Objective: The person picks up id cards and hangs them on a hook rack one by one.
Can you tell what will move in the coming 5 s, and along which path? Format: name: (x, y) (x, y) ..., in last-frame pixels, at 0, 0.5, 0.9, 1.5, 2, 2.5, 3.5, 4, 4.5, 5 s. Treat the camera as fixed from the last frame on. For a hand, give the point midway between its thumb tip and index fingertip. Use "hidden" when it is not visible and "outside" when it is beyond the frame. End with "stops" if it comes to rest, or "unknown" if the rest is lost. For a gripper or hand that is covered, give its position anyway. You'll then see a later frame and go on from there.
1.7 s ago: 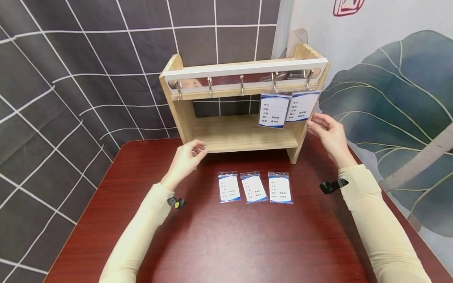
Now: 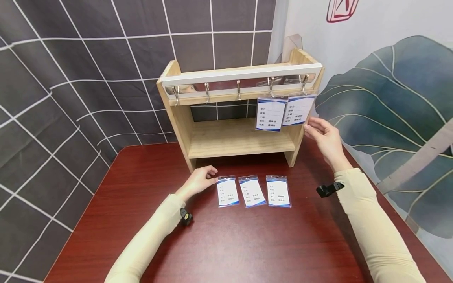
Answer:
left hand: (220, 177) (224, 178) stops

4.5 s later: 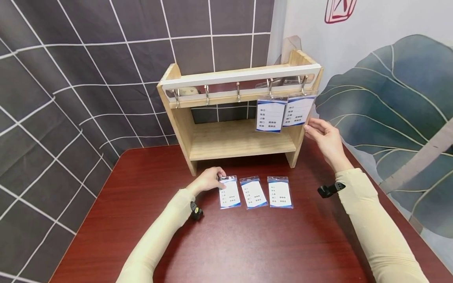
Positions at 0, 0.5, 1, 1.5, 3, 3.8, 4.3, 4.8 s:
blue and white ID card in clear sleeve: (229, 193) (229, 191) (229, 189) (228, 187) (231, 173) (234, 163) (235, 158) (239, 144)
left hand: (228, 183) (227, 182) (227, 177) (227, 172) (228, 159) (231, 148) (232, 142) (234, 127)

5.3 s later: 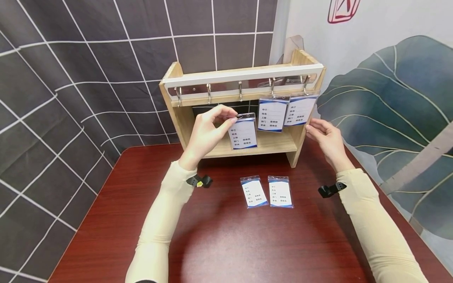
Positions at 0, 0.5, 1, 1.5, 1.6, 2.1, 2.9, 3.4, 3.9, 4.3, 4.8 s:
blue and white ID card in clear sleeve: (243, 132) (246, 124) (245, 118) stops
left hand: (239, 117) (241, 108) (241, 102) (241, 99) stops

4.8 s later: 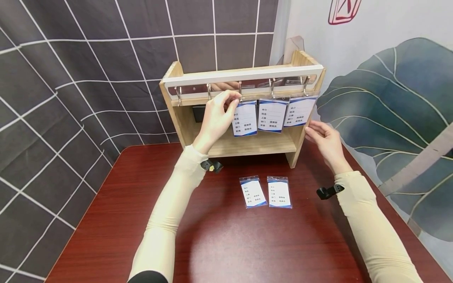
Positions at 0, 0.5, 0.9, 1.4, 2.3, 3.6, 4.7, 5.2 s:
left hand: (241, 97) (238, 100) (235, 108) (233, 127) (238, 156) (244, 174) (247, 183) (246, 185)

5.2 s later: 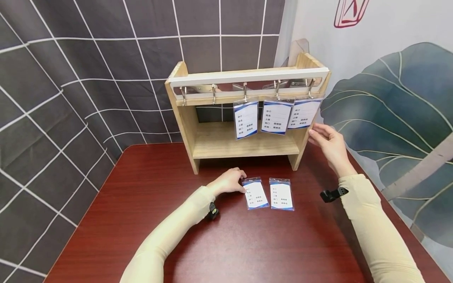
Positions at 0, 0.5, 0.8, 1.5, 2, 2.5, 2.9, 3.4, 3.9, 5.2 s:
blue and white ID card in clear sleeve: (256, 194) (256, 194) (256, 194) (256, 193) (256, 192) (256, 191) (257, 190) (259, 190) (259, 190) (268, 163)
left hand: (248, 186) (249, 187) (249, 187) (249, 186) (248, 185) (249, 182) (252, 180) (254, 177) (255, 175) (261, 147)

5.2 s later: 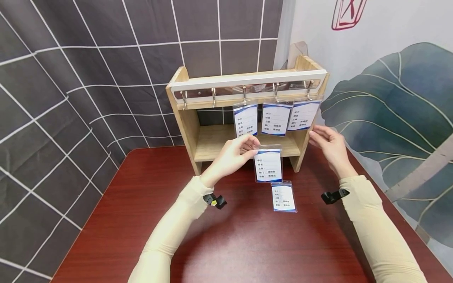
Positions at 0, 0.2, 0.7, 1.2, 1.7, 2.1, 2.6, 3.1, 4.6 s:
blue and white ID card in clear sleeve: (268, 164) (267, 161) (254, 151) (232, 143) (224, 142) (223, 138) (221, 128) (220, 125) (218, 120)
left hand: (261, 149) (260, 146) (244, 136) (222, 128) (213, 127) (215, 122) (211, 114) (211, 110) (212, 104)

